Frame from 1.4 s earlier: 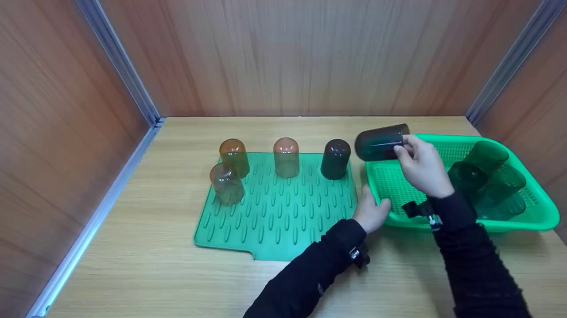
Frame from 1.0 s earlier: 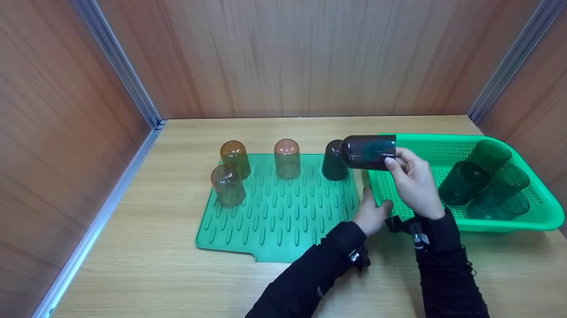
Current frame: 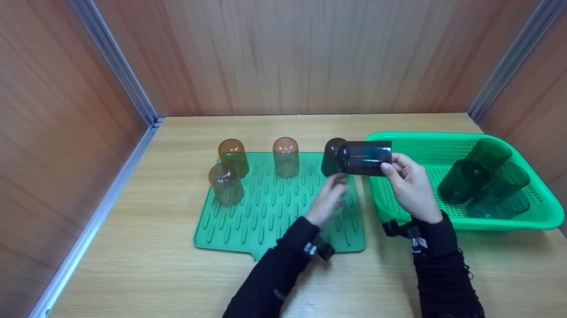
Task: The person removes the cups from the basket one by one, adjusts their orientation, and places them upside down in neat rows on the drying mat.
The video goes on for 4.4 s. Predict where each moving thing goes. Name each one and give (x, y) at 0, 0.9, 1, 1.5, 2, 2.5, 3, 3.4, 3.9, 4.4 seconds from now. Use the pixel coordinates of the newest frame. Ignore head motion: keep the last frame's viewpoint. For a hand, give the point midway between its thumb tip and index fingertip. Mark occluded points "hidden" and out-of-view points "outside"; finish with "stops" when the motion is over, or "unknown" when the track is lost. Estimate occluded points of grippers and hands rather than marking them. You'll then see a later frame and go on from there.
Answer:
dark smoky cup: (364, 158) (320, 173) (319, 174) (312, 183) (289, 183) stops
left hand: (342, 178) (305, 160) (305, 160) (306, 168) (295, 171) (294, 174) (294, 171) (296, 169) (297, 166) (337, 171)
right hand: (377, 163) (334, 182) (332, 183) (329, 200) (326, 220) (325, 236) (325, 236) unknown

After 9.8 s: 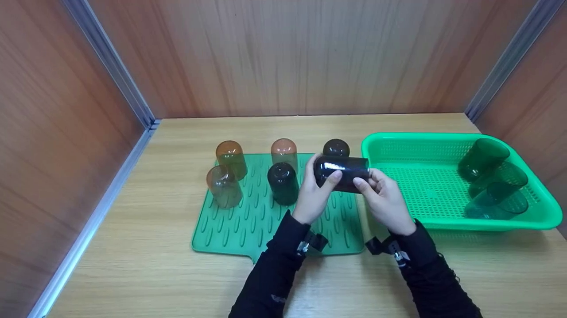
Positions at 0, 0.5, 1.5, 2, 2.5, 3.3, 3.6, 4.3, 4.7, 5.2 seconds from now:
dark smoky cup: (341, 174) (339, 177) (338, 187) stops
left hand: (326, 162) (324, 162) (344, 176) (347, 177) (346, 177) (355, 166) (366, 169) (375, 185) (382, 194) (382, 194)
right hand: (350, 179) (348, 193) (335, 243) (335, 250) (335, 251) (354, 225) (384, 200) (473, 167) (486, 184) (477, 197)

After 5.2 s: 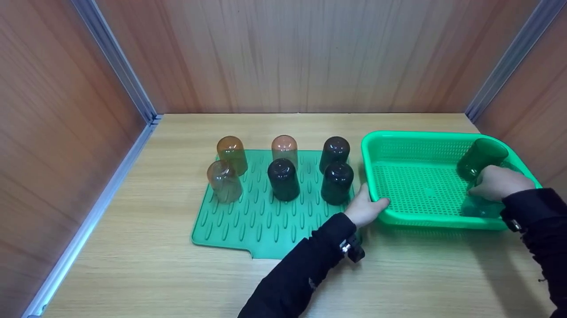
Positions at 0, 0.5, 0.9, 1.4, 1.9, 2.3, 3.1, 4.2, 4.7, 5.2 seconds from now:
translucent teal cup: (484, 202) (470, 195) (448, 174) (422, 154) (395, 158) (372, 167) (343, 174) (283, 199) (234, 216) (220, 214)
left hand: (380, 191) (380, 191) (380, 191) (379, 188) (364, 182) (348, 166) (327, 158) (279, 184) (238, 198) (226, 199)
right hand: (474, 196) (469, 187) (457, 169) (439, 157) (410, 161) (387, 171) (355, 185) (330, 204) (330, 223) (334, 231)

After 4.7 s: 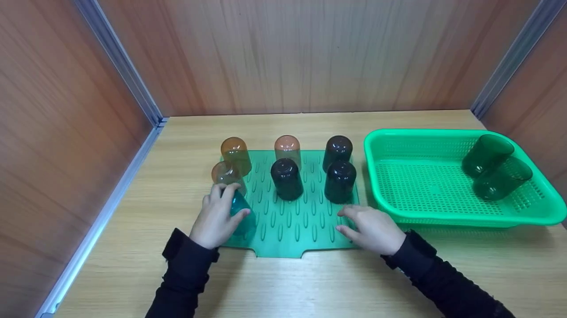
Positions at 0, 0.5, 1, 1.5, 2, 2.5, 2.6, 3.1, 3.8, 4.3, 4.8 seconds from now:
translucent teal cup: (238, 216) (225, 213) (220, 209) stops
left hand: (241, 198) (230, 199) (228, 197) (230, 186) (290, 184) (335, 204) (344, 207) (367, 199) (378, 186) (382, 188) (382, 188)
right hand: (333, 221) (337, 230) (338, 240) (339, 240) (339, 232) (369, 193) (380, 184) (434, 147) (478, 150) (479, 165) (468, 176)

